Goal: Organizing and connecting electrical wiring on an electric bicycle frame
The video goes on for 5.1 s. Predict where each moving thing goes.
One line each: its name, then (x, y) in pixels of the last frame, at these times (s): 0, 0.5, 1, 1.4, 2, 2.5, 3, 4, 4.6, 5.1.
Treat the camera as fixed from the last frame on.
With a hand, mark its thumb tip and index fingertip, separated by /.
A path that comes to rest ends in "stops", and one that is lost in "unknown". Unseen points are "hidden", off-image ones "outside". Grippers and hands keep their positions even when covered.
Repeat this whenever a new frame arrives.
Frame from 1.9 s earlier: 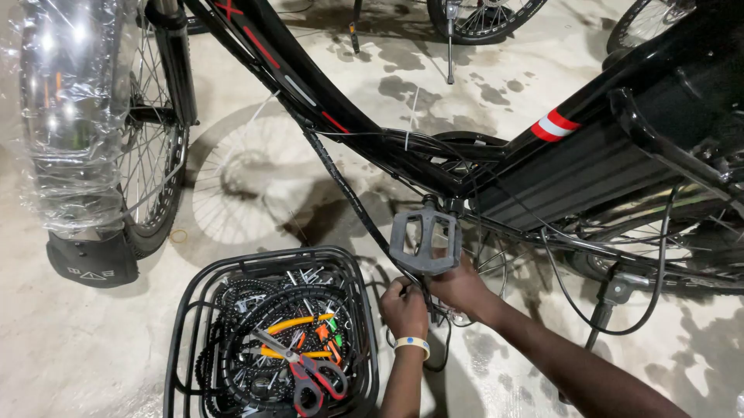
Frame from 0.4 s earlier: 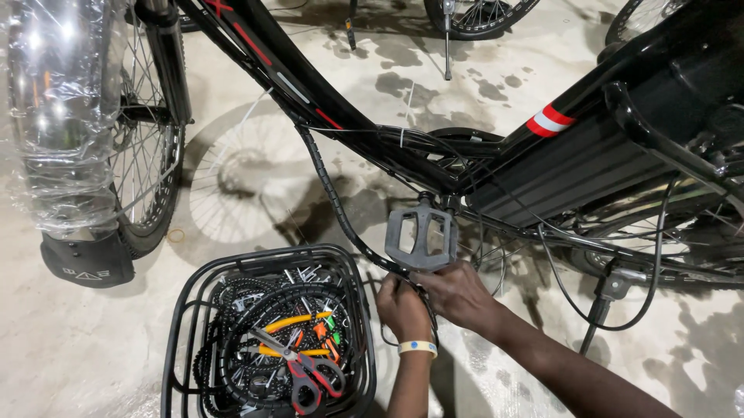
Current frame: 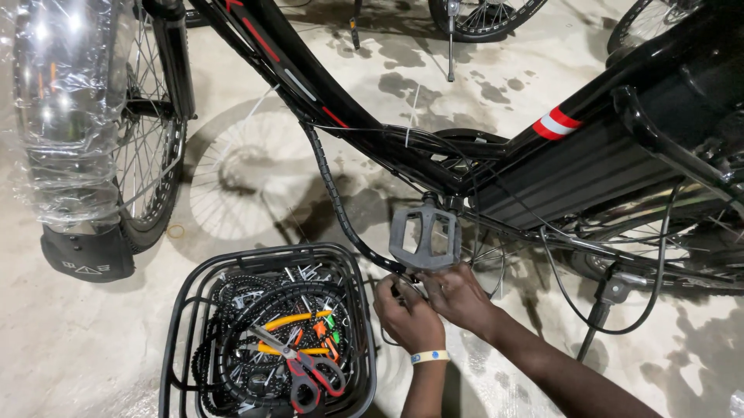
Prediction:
black spiral-wrapped cable bundle: (346, 229) (350, 228) (348, 228) (347, 228) (358, 226) (364, 219) (370, 212) stops
left hand: (402, 286)/(395, 277) (399, 282)/(392, 271) (400, 278)/(391, 270) (395, 281)/(386, 268) (400, 278)/(397, 264) (395, 270)/(405, 266) (416, 274)/(418, 262) (448, 284)/(441, 263) (435, 282)/(440, 263) (426, 288)/(431, 275)
right hand: (424, 278)/(416, 277) (424, 280)/(407, 263) (409, 277)/(410, 273) (409, 279)/(407, 262) (405, 275)/(410, 257) (407, 279)/(407, 247) (437, 283)/(440, 271) (471, 277)/(464, 281) (456, 272)/(460, 276) (464, 289)/(472, 283)

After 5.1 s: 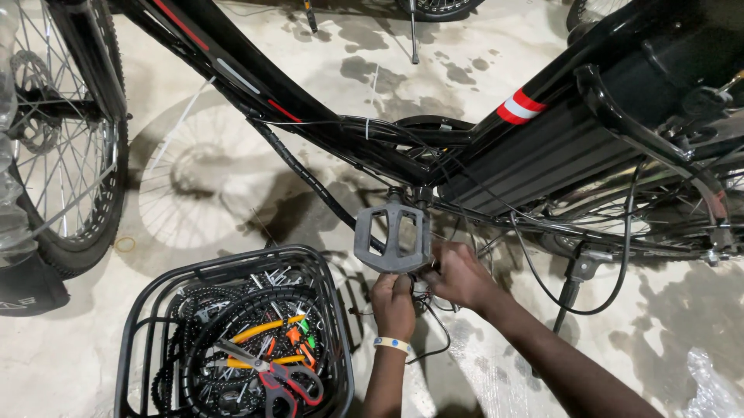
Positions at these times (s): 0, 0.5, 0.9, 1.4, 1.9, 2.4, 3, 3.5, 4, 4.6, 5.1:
left hand: (400, 282)/(405, 268) (399, 278)/(404, 265) (392, 281)/(397, 283) (396, 284)/(402, 285) (393, 285)/(398, 286) (401, 280)/(402, 282) (401, 280)/(410, 267) (399, 282)/(401, 264) (392, 283)/(399, 275) (405, 282)/(411, 277) (393, 287)/(402, 286)
right hand: (437, 281)/(444, 274) (403, 271)/(415, 270) (404, 276)/(408, 262) (397, 276)/(407, 264) (404, 274)/(398, 259) (425, 274)/(410, 256) (424, 271)/(425, 266) (413, 277)/(412, 265) (405, 270)/(405, 247) (406, 283)/(424, 285) (420, 278)/(426, 271)

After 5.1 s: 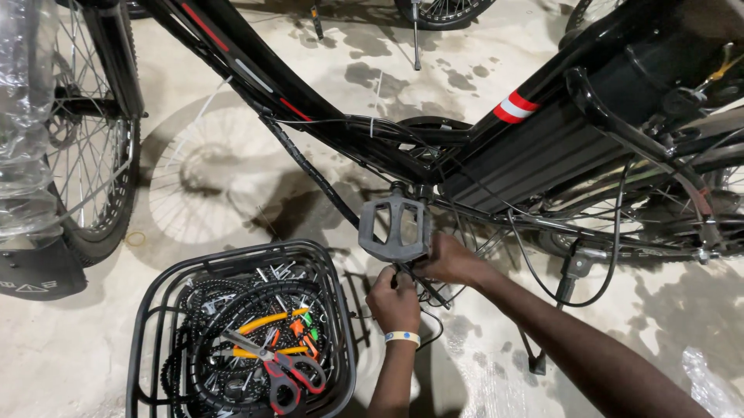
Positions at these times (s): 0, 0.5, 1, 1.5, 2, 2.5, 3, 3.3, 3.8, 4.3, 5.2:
black spiral-wrapped cable bundle: (342, 208) (326, 221) (328, 220) (330, 215) (318, 216) (333, 208) (331, 211) (333, 206) (332, 207) stops
left hand: (394, 280)/(402, 279) (398, 275)/(401, 275) (400, 282)/(402, 276) (395, 283)/(397, 272) (377, 262)/(379, 260) (390, 265)/(380, 240) (433, 264)/(426, 257) (408, 251)/(410, 245) (412, 258)/(410, 248) (414, 265)/(408, 256) (405, 280)/(412, 267)
right hand: (421, 271)/(426, 265) (420, 269)/(426, 277) (403, 275)/(410, 269) (401, 276)/(397, 248) (414, 275)/(418, 257) (448, 274)/(455, 269) (447, 269)/(451, 262) (441, 261)/(440, 266) (450, 254)/(450, 251) (439, 268)/(452, 264) (421, 272)/(432, 269)

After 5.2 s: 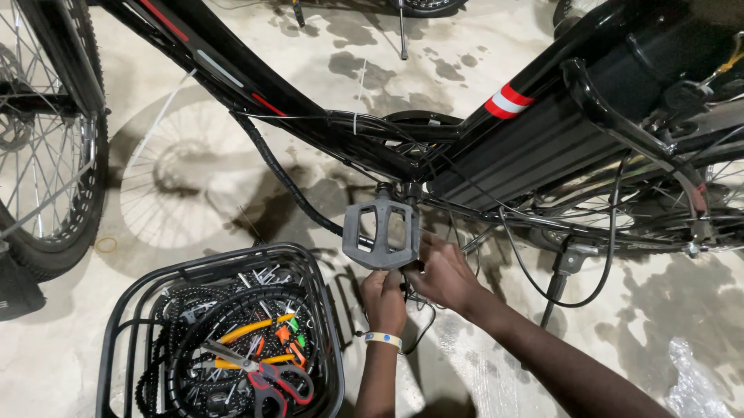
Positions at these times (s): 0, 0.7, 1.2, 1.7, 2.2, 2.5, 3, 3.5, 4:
left hand: (393, 280)/(401, 267) (381, 276)/(385, 269) (383, 275)/(389, 270) (397, 276)/(393, 266) (393, 274)/(394, 265) (385, 280)/(390, 272) (391, 279)/(395, 271) (401, 277)/(407, 275) (394, 282)/(398, 278)
right hand: (409, 276)/(420, 272) (401, 276)/(412, 270) (410, 270)/(413, 260) (405, 269)/(413, 270) (397, 270)/(397, 265) (405, 272)/(409, 264) (396, 272)/(396, 262) (409, 284)/(421, 284) (411, 269)/(417, 259)

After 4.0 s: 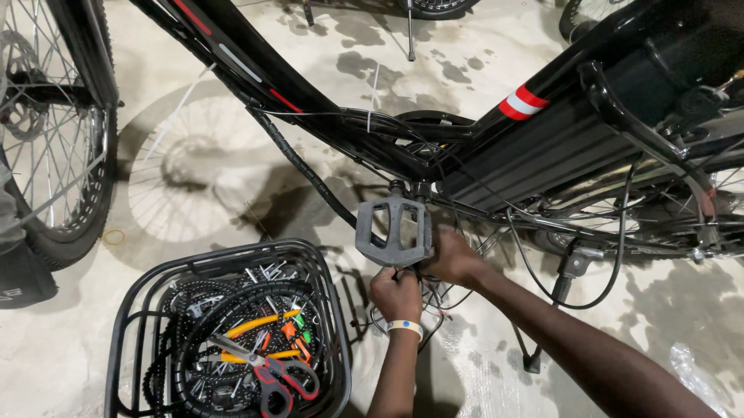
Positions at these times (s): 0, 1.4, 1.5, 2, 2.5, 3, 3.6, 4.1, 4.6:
left hand: (401, 280)/(406, 276) (394, 268)/(400, 258) (393, 268)/(400, 261) (396, 267)/(403, 261) (400, 269)/(411, 262) (396, 274)/(402, 272) (393, 271)/(392, 248) (386, 276)/(389, 259) (376, 272)/(365, 253)

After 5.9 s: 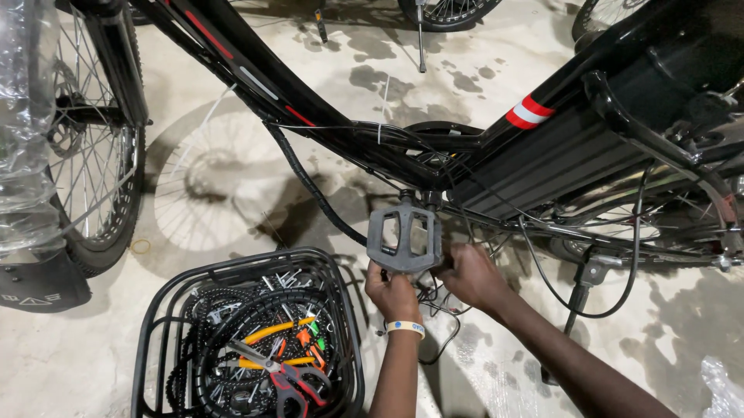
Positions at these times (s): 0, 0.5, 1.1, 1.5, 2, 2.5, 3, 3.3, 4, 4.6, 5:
black spiral-wrapped cable bundle: (332, 217) (335, 218) (341, 215) (344, 214) (345, 214) (347, 217) (349, 215) (355, 208) (345, 217) (345, 217) (356, 212)
left hand: (401, 268)/(390, 241) (400, 248)/(385, 231) (419, 264)/(421, 264) (423, 257)/(423, 261) (431, 266)/(424, 251) (436, 260)/(426, 254) (425, 258)/(413, 251) (429, 249)/(434, 238) (432, 263)/(428, 254) (434, 266)/(424, 264) (423, 257)/(421, 254)
right hand: (437, 274)/(441, 272) (438, 275)/(437, 261) (448, 279)/(452, 268) (450, 280)/(452, 270) (457, 273)/(453, 265) (453, 283)/(459, 267) (478, 272)/(474, 263) (461, 267)/(479, 274) (453, 266)/(448, 257) (451, 270)/(455, 270) (450, 275)/(454, 278)

